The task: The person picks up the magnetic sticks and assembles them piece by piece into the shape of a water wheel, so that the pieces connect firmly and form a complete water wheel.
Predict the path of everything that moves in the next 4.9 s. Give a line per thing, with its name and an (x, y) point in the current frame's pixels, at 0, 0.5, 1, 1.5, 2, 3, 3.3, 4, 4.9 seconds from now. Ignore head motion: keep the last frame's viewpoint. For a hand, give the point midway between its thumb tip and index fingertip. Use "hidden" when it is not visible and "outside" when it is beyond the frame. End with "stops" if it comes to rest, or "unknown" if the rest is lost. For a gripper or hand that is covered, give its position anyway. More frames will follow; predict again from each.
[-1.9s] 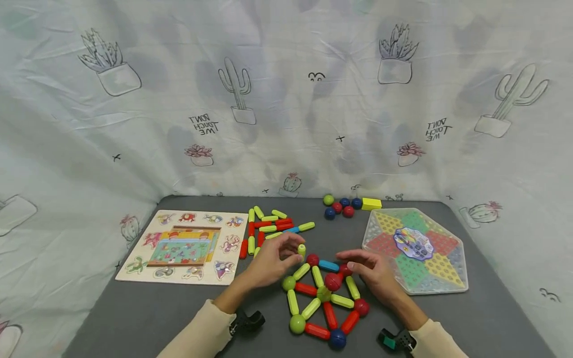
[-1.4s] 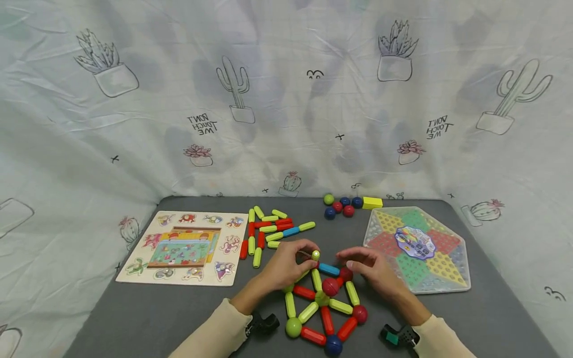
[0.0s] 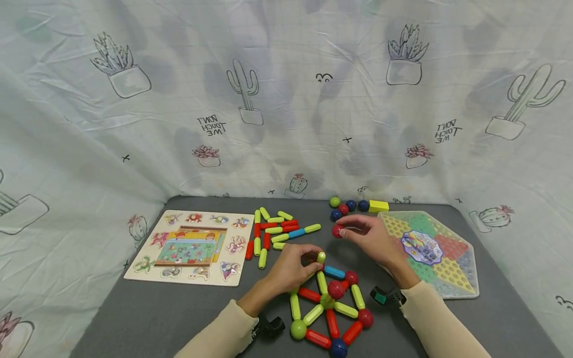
lime green magnetic stick: (321, 259) (320, 259) (320, 260) (320, 260) (320, 260) (331, 264) (331, 265) (334, 269) (359, 293)
red magnetic ball: (338, 231) (322, 249) (323, 250) (323, 250) (323, 250) (334, 254) (335, 255) (337, 260) (364, 283)
lime green magnetic stick: (263, 259) (263, 259) (263, 259) (265, 264) (290, 278) (297, 270) (297, 269) (298, 268) (329, 263)
dark blue magnetic ball: (336, 216) (336, 216) (336, 216) (336, 216) (336, 216) (335, 215) (332, 219) (330, 247) (346, 254)
left hand: (322, 265) (322, 263) (283, 258) (264, 263) (289, 281) (298, 278) (298, 278) (296, 277) (307, 280)
right hand: (338, 230) (322, 248) (341, 258) (339, 261) (339, 262) (338, 215) (333, 218) (329, 245) (347, 253)

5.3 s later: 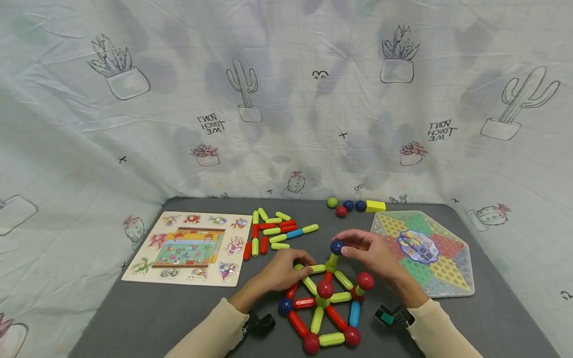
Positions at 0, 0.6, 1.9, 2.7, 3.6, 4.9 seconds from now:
magnetic stick wheel structure: (323, 303) (325, 300) (325, 299) (327, 299) (333, 299) (330, 286)
lime green magnetic stick: (360, 291) (361, 291) (361, 290) (360, 292) (366, 307) (339, 318)
red magnetic ball: (365, 281) (367, 280) (365, 280) (366, 282) (371, 297) (342, 307)
lime green magnetic stick: (333, 260) (336, 258) hidden hidden (349, 270) (363, 288)
dark blue magnetic ball: (337, 247) (340, 247) (337, 248) (335, 252) (352, 258) (368, 276)
lime green magnetic stick: (279, 246) hidden (330, 265) (331, 267) (340, 270) (348, 270)
left hand: (312, 270) (289, 247) (330, 264) (314, 304) (304, 316) (296, 309)
right hand: (339, 246) (343, 256) (332, 263) (333, 266) (349, 276) (344, 261)

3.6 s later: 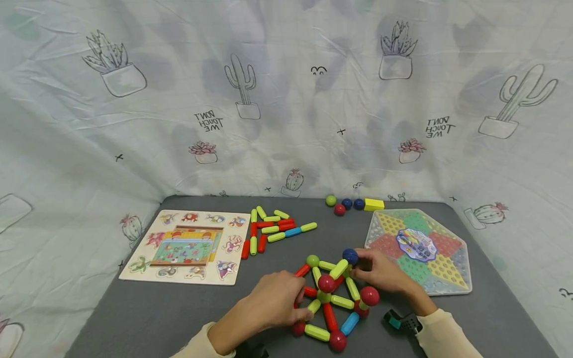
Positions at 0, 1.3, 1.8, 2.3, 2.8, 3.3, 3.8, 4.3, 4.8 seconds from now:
magnetic stick wheel structure: (331, 297) (328, 284) (324, 282) (324, 289) stops
lime green magnetic stick: (364, 305) (337, 317) (314, 309) (304, 314) stops
red magnetic ball: (370, 295) (341, 306) (315, 297) (306, 301) stops
lime green magnetic stick: (347, 268) (361, 287) (352, 302) (346, 316) stops
dark blue magnetic ball: (350, 257) (366, 275) (356, 290) (350, 303) stops
lime green magnetic stick: (338, 268) (346, 269) (340, 273) (337, 282) stops
red magnetic stick: (245, 249) (245, 249) (245, 249) (247, 253) (253, 261) (299, 266) (315, 282) stops
left hand: (303, 314) (295, 308) (281, 277) (245, 251) (251, 261) (296, 266) (316, 278) (314, 279) (304, 324)
right hand: (348, 274) (342, 260) (348, 268) (349, 272) (350, 272) (349, 272) (349, 272) (349, 272) (337, 261)

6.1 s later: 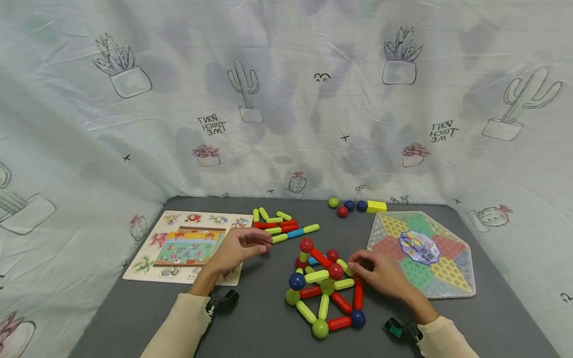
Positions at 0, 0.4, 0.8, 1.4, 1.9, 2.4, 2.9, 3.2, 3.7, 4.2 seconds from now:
lime green magnetic stick: (304, 256) (304, 256) (304, 256) (304, 256) hidden hidden hidden hidden hidden (305, 300)
red magnetic ball: (306, 245) (306, 245) (306, 245) (306, 245) (306, 245) (307, 244) (299, 255) (298, 271) (299, 276) (306, 287)
dark blue magnetic ball: (297, 281) (297, 281) (297, 281) (297, 281) (297, 281) (297, 279) (309, 294) (323, 308) (329, 311) (348, 308)
lime green magnetic stick: (317, 276) (317, 276) (317, 276) (317, 276) (317, 276) (316, 274) (324, 280) (331, 287) (334, 288) (343, 284)
red magnetic stick: (321, 259) (321, 259) (321, 259) (321, 259) (321, 259) (320, 257) (317, 261) (318, 269) (318, 272) (323, 275)
lime green magnetic stick: hidden (257, 245) (255, 248) (282, 251) (302, 261) (301, 260) (304, 273) (310, 288) (313, 292) (327, 296)
left hand: (266, 245) (256, 245) (255, 251) (279, 249) (302, 260) (296, 255) (297, 275) (298, 294) (300, 299) (279, 266)
right hand: (347, 268) (346, 269) (346, 270) (346, 270) (346, 270) (341, 276) (328, 289) (329, 289) (330, 289) (328, 284)

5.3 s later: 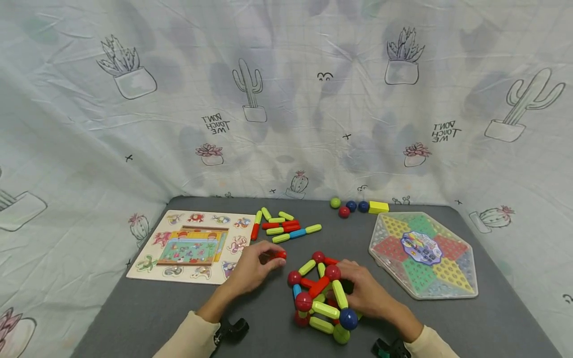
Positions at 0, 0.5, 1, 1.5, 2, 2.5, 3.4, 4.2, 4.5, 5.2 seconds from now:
red magnetic stick: (280, 256) (296, 270) (296, 269) (297, 268) (298, 270) (298, 273) (299, 273) (299, 273) hidden hidden
red magnetic ball: (344, 212) (344, 212) (344, 212) (345, 217) (308, 252) (301, 262) stops
lime green magnetic stick: (281, 238) (281, 238) (281, 238) (281, 238) (281, 238) (281, 238) (280, 244) (280, 258) (294, 279) (303, 281)
light blue magnetic stick: (297, 234) (297, 234) (297, 234) (297, 234) (297, 234) (297, 234) (294, 235) (285, 240) stops
lime green magnetic stick: (313, 229) (313, 229) (313, 229) (313, 229) (313, 229) (313, 229) (308, 226) (298, 230) stops
left hand: (283, 262) (296, 277) (297, 278) (299, 277) (300, 277) (300, 278) (279, 246) (282, 266) (293, 280) (296, 276)
right hand: (322, 293) (332, 281) (343, 212) (340, 217) (310, 248) (306, 253) (335, 261) stops

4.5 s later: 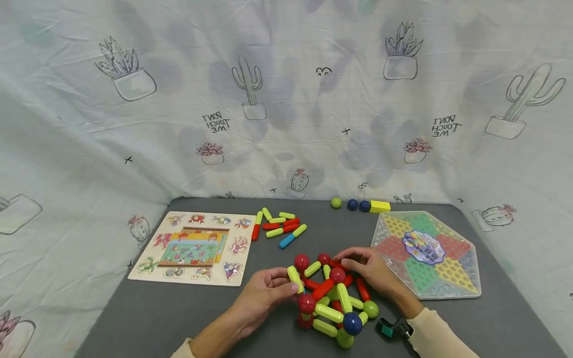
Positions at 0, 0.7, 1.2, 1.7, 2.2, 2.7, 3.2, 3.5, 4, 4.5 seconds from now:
magnetic stick wheel structure: (333, 299) (333, 299) (332, 299) (317, 289) (328, 284) (335, 287) stops
lime green magnetic stick: (306, 317) (306, 317) (306, 317) (294, 307) (327, 315) hidden hidden hidden hidden hidden
red magnetic ball: (307, 304) (307, 304) (307, 304) (294, 294) (330, 303) (355, 306) stops
dark blue magnetic ball: (353, 323) (353, 323) (352, 323) (337, 309) (365, 285) (373, 271) stops
lime green magnetic stick: (345, 298) (345, 298) (343, 297) (330, 286) (346, 272) (354, 267) stops
red magnetic stick: (323, 289) (323, 289) (322, 289) (309, 279) (329, 280) (345, 284) stops
lime green magnetic stick: (329, 314) (329, 314) (329, 313) (315, 301) (347, 293) (364, 288) stops
red magnetic ball: (302, 263) (302, 263) (300, 262) (288, 256) (294, 275) (311, 295) stops
lime green magnetic stick: (295, 279) (305, 282) (303, 281) (291, 273) (311, 288) (333, 300) stops
light blue magnetic stick: (286, 241) (286, 241) (286, 241) (286, 241) (286, 241) (286, 241) (280, 247) (276, 250) (269, 256) (303, 261)
lime green magnetic stick: (300, 230) (300, 230) (300, 230) (300, 230) (300, 230) (300, 230) (296, 231) (291, 233) (279, 236) (279, 236)
left hand: (295, 281) (297, 277) (296, 283) (287, 275) (292, 298) (288, 269) (281, 247) (275, 246) (271, 254) (303, 263)
right hand: (337, 262) (337, 263) (341, 265) (332, 320) (354, 303) (356, 286) stops

